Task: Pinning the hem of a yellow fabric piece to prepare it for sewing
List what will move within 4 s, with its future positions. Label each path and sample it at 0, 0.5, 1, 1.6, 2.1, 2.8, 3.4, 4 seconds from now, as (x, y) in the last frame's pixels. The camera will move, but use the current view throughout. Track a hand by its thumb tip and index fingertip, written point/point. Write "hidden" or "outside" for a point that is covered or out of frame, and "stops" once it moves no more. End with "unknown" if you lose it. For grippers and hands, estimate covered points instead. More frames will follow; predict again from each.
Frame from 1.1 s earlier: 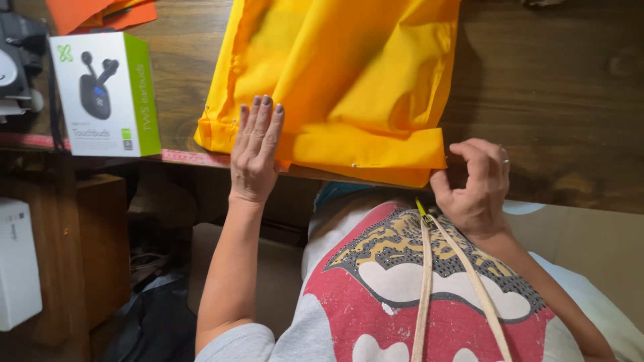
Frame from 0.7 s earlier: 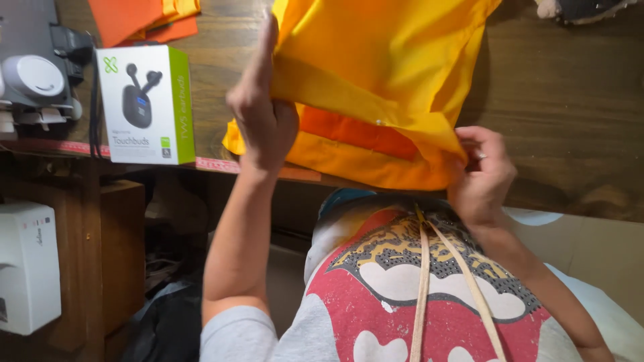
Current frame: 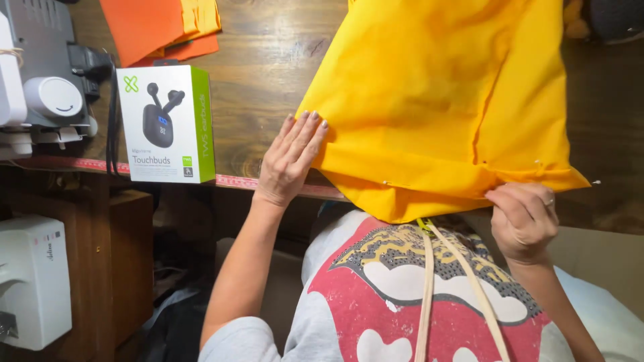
yellow fabric piece: (443, 111) (429, 127) (437, 126) (434, 123) stops
left hand: (306, 140)/(324, 123) (345, 195)/(355, 143) (367, 166)/(366, 138) (373, 158)/(367, 149) (371, 155)/(363, 146) (365, 151)/(353, 151) (371, 154)/(365, 148) (371, 150)/(356, 149)
right hand: (509, 188)/(491, 192) (449, 204)/(445, 201) (424, 181)/(433, 162) (420, 168)/(428, 160) (422, 163)/(427, 159) (422, 162)/(426, 168) (419, 161)/(428, 161) (427, 165)/(442, 173)

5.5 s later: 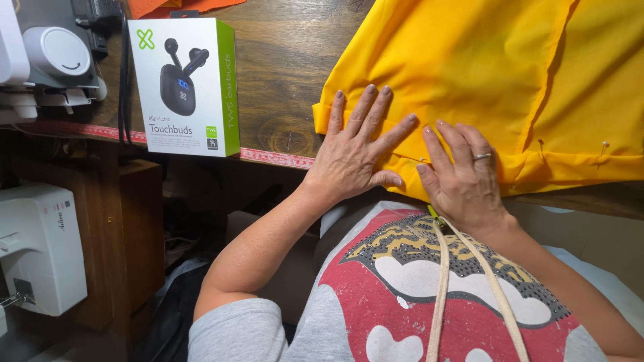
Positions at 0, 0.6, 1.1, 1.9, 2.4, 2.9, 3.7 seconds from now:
yellow fabric piece: (493, 96) (486, 76) (495, 64) (499, 70) (490, 85) (484, 87) (486, 93)
sewing pin: hidden hidden outside (527, 77) (412, 126) (398, 130) (400, 127)
left hand: (408, 189)/(415, 116) (409, 188)/(413, 114) (408, 183)/(415, 113) (407, 185)/(412, 112) (407, 186)/(393, 102) (342, 147)/(340, 140) (343, 105)/(351, 115)
right hand: (419, 166)/(428, 131) (560, 132)/(580, 100) outside unknown

